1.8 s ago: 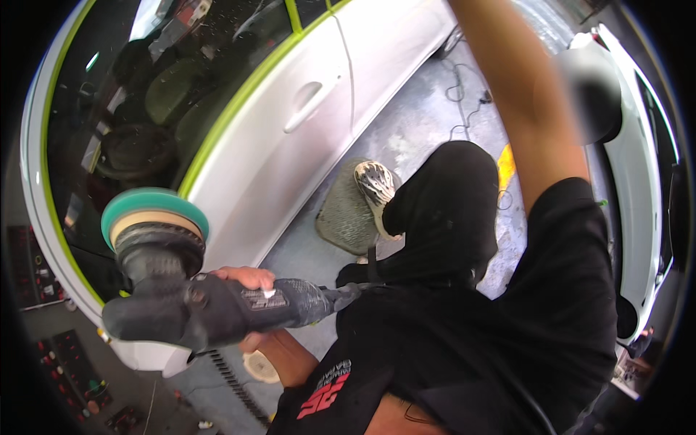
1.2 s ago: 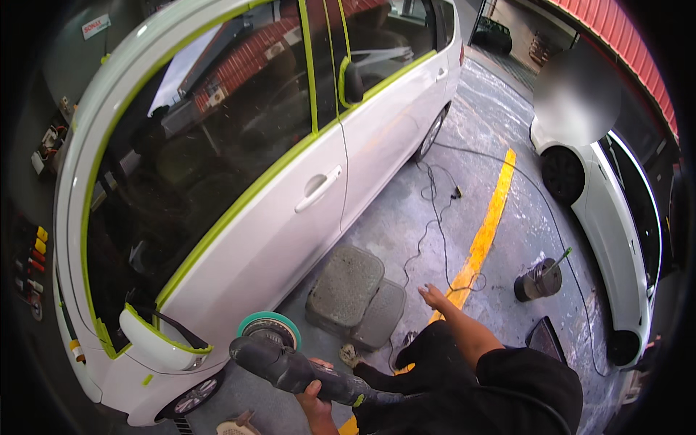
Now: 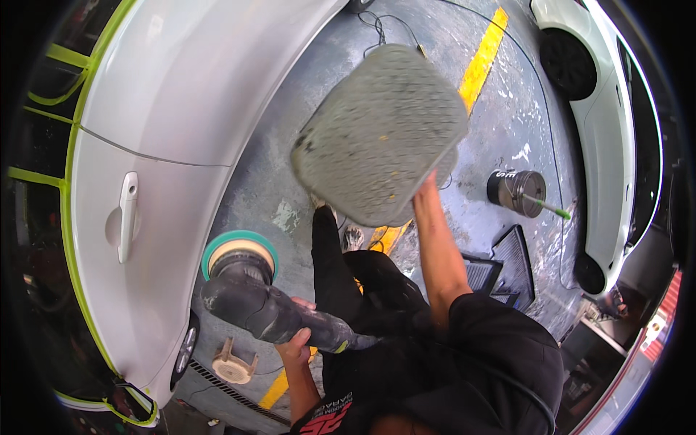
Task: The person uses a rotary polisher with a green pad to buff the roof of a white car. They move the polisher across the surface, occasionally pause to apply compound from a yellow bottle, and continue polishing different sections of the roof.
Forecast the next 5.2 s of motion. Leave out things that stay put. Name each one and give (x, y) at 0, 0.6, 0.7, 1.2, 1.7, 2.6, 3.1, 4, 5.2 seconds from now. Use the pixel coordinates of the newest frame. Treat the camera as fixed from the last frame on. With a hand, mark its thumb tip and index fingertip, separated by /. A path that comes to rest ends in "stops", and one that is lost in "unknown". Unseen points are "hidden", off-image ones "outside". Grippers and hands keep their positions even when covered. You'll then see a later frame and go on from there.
black rotary polisher with green pad: (266, 310) (241, 223) (244, 216) (258, 230) (271, 220) (279, 129) hidden hidden hidden
gray plastic step stool: (378, 136) (489, 70) (488, 66) (405, 71) (329, 89) (367, 84) stops
left hand: (308, 331)/(294, 301) (299, 265)/(290, 215) (305, 260)/(295, 208) (320, 257)/(306, 222) (333, 247)/(315, 223) (337, 186)/(328, 141) unknown
right hand: (427, 143)/(411, 134) (537, 118)/(519, 97) (539, 114)/(522, 95) (452, 94)/(437, 87) (366, 87)/(351, 90) (460, 119)/(468, 122) (467, 49)/(460, 42) unknown

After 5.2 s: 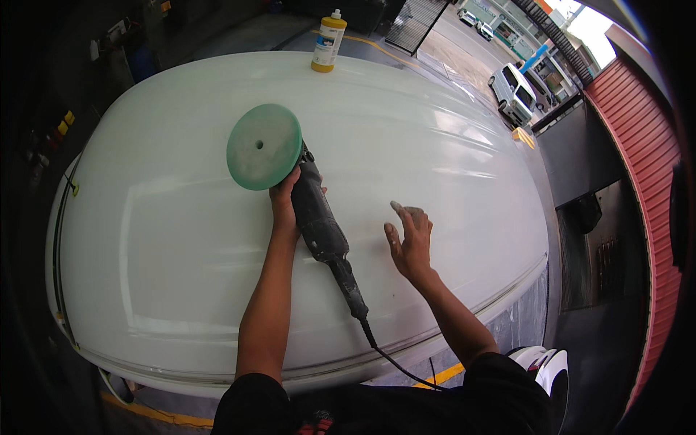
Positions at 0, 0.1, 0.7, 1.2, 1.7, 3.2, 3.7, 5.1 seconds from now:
black rotary polisher with green pad: (307, 201) (309, 199) (320, 219) (332, 239) (317, 211) outside outside outside
yellow compound bottle: (327, 43) (327, 43) (327, 43) (324, 48) (431, 190) (441, 281) (447, 283) (446, 288)
left hand: (295, 167)/(299, 161) (299, 169)/(304, 164) (317, 202)/(318, 190) (325, 231)/(325, 220) (307, 173)/(302, 162) outside outside outside
right hand: (386, 225)/(394, 203) (380, 160)/(388, 138) (339, 12)/outside (321, 27)/(343, 10) (450, 168)/(489, 145) (474, 240)/(481, 233) (471, 240)/(472, 228) (460, 238)/(465, 238)

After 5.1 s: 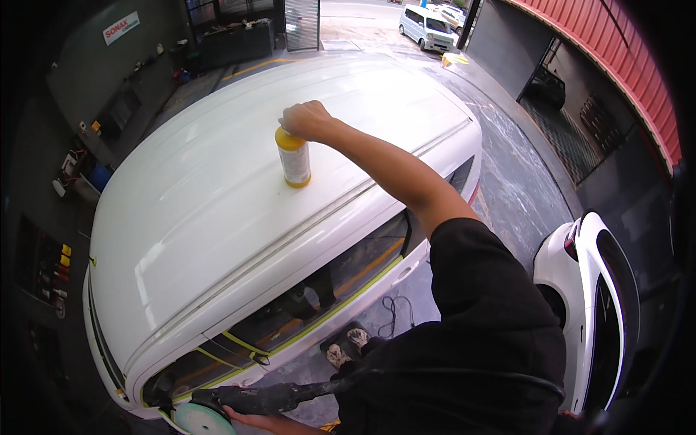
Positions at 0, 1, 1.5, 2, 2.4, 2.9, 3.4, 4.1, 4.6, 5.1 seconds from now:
black rotary polisher with green pad: (239, 400) (241, 395) (257, 394) (286, 344) (335, 332) (339, 341) (347, 337) (333, 336) (330, 343) (321, 343)
yellow compound bottle: (294, 157) (300, 159) (318, 148) (344, 191) (329, 198) (323, 225) (286, 222) (258, 213) (237, 283) (256, 258)
left hand: (219, 405)/(217, 393) (220, 400)/(220, 386) (236, 399)/(234, 388) (266, 337)/(256, 334) (320, 319)/(295, 313) (324, 329)/(300, 323) (329, 326)/(305, 317) (318, 327)/(290, 317) (313, 327)/(282, 324) (307, 332)/(275, 330)
right hand: (280, 124)/(294, 125) (283, 135)/(292, 109) (324, 167)/(307, 154) (357, 159)/(332, 164) (349, 194)/(314, 181) (345, 225)/(309, 205) (275, 259)/(288, 183) (249, 235)/(256, 179) (227, 316)/(241, 244) (254, 239)/(244, 229)

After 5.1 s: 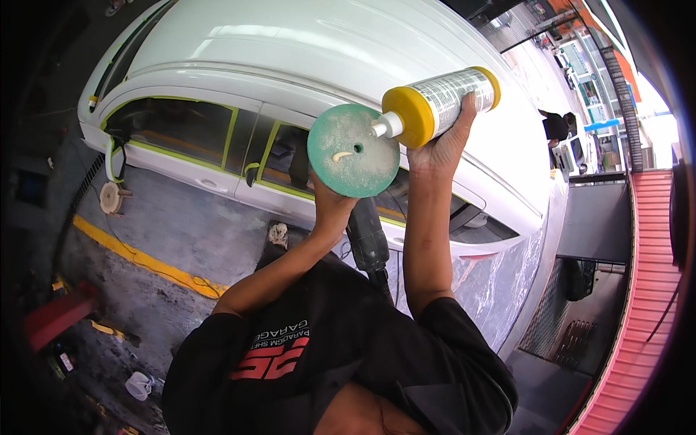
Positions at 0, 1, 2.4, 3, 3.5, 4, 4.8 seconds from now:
black rotary polisher with green pad: (361, 207) (307, 209) (279, 215) (267, 195) (275, 189) (277, 185) (478, 81)
yellow compound bottle: (440, 104) (309, 47) (225, 57) (324, 21) (342, 15) (333, 9) (333, 9)
left hand: (368, 187)/(335, 160) (298, 187)/(280, 177) (270, 194)/(253, 189) (261, 173)/(248, 167) (269, 171)/(258, 165) (273, 167)/(261, 159) (491, 60)/(459, 31)
right hand: (474, 98)/(451, 84) (303, 64)/(311, 23) (243, 82)/(238, 40) (346, 29)/(339, 11) (352, 7)/(337, 1) (338, 8)/outside (431, 313)/(469, 265)

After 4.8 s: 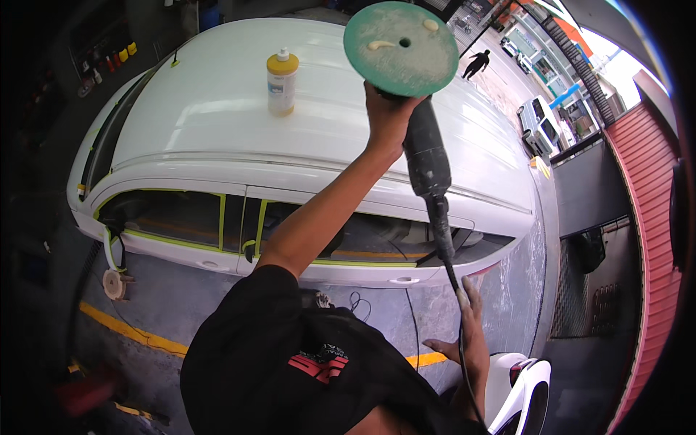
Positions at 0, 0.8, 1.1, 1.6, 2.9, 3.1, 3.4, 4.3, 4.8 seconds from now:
black rotary polisher with green pad: (419, 125) (476, 170) (445, 183) (487, 181) (414, 103) (414, 97) (403, 99) (345, 44) (359, 54)
left hand: (424, 103)/(391, 81) (489, 137)/(475, 122) (461, 162)/(447, 132) (483, 186)/(475, 168) (312, 159)/(297, 147) (312, 161)/(297, 149) (315, 161)/(300, 150) (311, 165)/(300, 152) (308, 170)/(296, 156)

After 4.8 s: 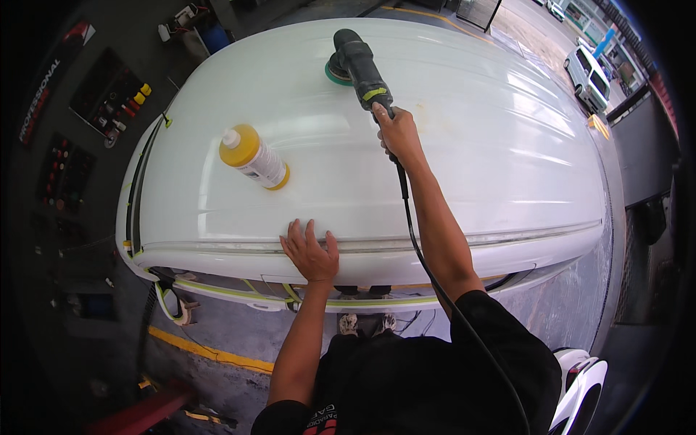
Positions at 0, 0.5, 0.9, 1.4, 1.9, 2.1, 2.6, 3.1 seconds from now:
black rotary polisher with green pad: (359, 70) (482, 156) (436, 184) (434, 185) (417, 174) (381, 173) (290, 187) (284, 182)
yellow compound bottle: (254, 158) (254, 158) (254, 158) (261, 154) (203, 188) (208, 189) (204, 185) (182, 191)
left hand: (329, 240)/(312, 227) (324, 229)/(308, 219) (326, 225)/(309, 215) (284, 152)/(243, 141) (220, 178)/(185, 177) (226, 180)/(189, 178) (227, 177)/(192, 178) (195, 163)/(152, 164)
right hand: (378, 108)/(384, 127) (483, 217)/(476, 232) (444, 259)/(450, 258) (450, 252)/(453, 263) (426, 240)/(435, 250) (392, 239)/(405, 251) (320, 254)/(337, 258) (309, 256)/(339, 216)

